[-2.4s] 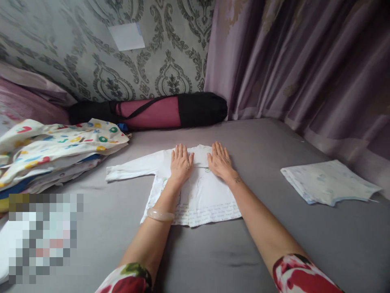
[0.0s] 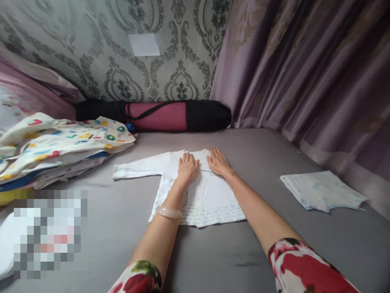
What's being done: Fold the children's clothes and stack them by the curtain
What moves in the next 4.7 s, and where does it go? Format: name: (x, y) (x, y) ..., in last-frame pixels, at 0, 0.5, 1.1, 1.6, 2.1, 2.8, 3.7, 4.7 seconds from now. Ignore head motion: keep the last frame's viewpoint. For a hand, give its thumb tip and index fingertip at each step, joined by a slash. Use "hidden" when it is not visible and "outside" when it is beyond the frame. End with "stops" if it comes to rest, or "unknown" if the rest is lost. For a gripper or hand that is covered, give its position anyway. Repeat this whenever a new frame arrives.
white baby shirt with bear print: (200, 188) (200, 188) (200, 188) (192, 186) (192, 186) (193, 187) (195, 187) (198, 188)
left hand: (197, 160)/(193, 155) (175, 144)/(180, 147) (144, 154)/(140, 154) (127, 167)/(113, 169) (128, 157)/(122, 160) (141, 136)/(138, 141) (166, 157)/(167, 150) (180, 161)/(185, 152)
right hand: (208, 156)/(212, 150) (188, 162)/(190, 153) (188, 163)/(186, 155) (179, 161)/(179, 153) (166, 162)/(167, 157) (158, 169)/(166, 152) (198, 160)/(196, 152) (188, 163)/(184, 153)

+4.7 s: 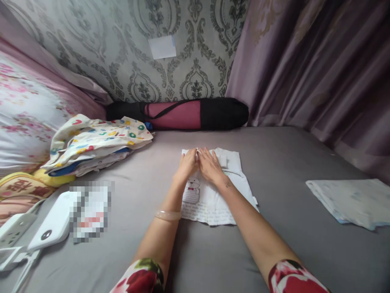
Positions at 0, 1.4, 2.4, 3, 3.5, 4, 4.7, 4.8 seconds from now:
left hand: (193, 160)/(198, 150) (196, 159)/(190, 153) (204, 158)/(202, 151) (200, 157)/(197, 150) (207, 161)/(202, 153) (200, 159)/(193, 153) (195, 159)/(188, 154) (194, 159)/(189, 155)
right hand: (201, 162)/(198, 152) (213, 161)/(218, 153) (209, 161)/(210, 151) (207, 159)/(208, 149) (212, 160)/(216, 152) (219, 159)/(225, 153) (224, 158)/(233, 153) (225, 158)/(233, 154)

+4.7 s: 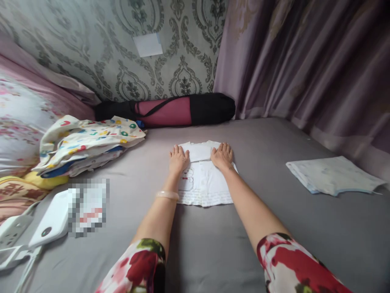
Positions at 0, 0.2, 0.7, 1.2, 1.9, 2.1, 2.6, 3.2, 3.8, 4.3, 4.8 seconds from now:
white baby shirt with bear print: (202, 173) (202, 173) (202, 173) (204, 175) (203, 173) (203, 165) (203, 155) stops
left hand: (187, 151)/(181, 147) (186, 152)/(182, 149) (171, 175)/(166, 167) unknown
right hand: (215, 149)/(222, 144) (215, 149)/(223, 144) (232, 171)/(234, 162) (240, 198)/(233, 183) (239, 180)/(233, 178) (234, 166)/(231, 163) (229, 147)/(228, 144) (226, 146)/(225, 145) (228, 144)/(230, 145) (229, 144)/(231, 146) (206, 150)/(203, 145)

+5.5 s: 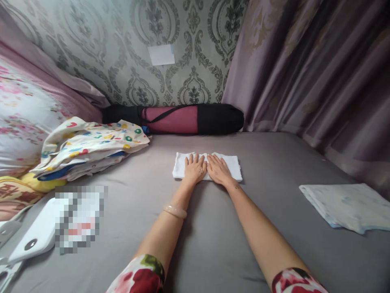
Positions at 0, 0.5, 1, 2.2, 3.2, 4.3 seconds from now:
left hand: (206, 163)/(204, 156) (205, 160)/(204, 154) (206, 163)/(205, 157) (198, 159)/(192, 153) (190, 160)/(184, 155) (187, 156)/(181, 152)
right hand: (209, 165)/(208, 157) (209, 165)/(208, 155) (209, 166)/(207, 157) (217, 163)/(218, 155) (225, 162)/(228, 155) (224, 160)/(227, 153)

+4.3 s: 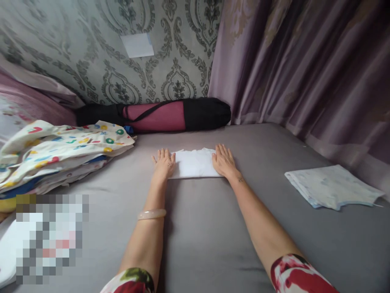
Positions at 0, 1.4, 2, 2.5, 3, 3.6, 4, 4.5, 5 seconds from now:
white baby shirt with bear print: (194, 164) (194, 164) (194, 164) (194, 164) (197, 163) (197, 163) (199, 145) (203, 186) (201, 185)
left hand: (175, 154)/(169, 150) (194, 159)/(192, 154) (182, 150)/(183, 152) (178, 155)/(179, 153) (177, 155)/(177, 152) (174, 155)/(174, 152) (168, 150)/(168, 147) (160, 205)/(174, 198) (189, 186)/(195, 180)
right hand: (214, 155)/(216, 147) (201, 161)/(201, 152) (186, 161)/(188, 153) (190, 158)/(191, 152) (214, 152)/(213, 151) (217, 155)/(214, 151) (228, 149)/(223, 145) (242, 198)/(228, 196) (214, 184)/(205, 177)

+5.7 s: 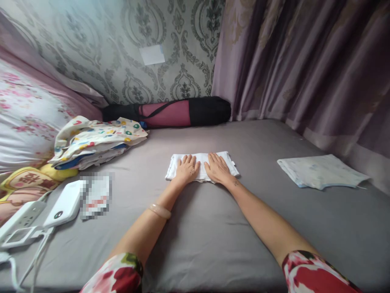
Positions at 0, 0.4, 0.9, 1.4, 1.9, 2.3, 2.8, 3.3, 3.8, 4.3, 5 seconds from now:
left hand: (199, 163)/(196, 158) (193, 161)/(190, 154) (187, 162)/(181, 156) (189, 161)/(186, 155) (181, 163)/(181, 155) (177, 161)/(179, 155) (170, 159)/(174, 152) (164, 157)/(169, 152) (164, 157)/(169, 153) (165, 157)/(169, 153) (172, 157)/(175, 153)
right hand: (206, 164)/(208, 155) (211, 160)/(212, 152) (216, 161)/(218, 153) (209, 161)/(210, 152) (204, 165)/(206, 156) (192, 161)/(197, 153) (191, 161)/(196, 154) (183, 164)/(189, 155) (177, 163)/(181, 155) (174, 163)/(179, 155) (179, 162)/(183, 153)

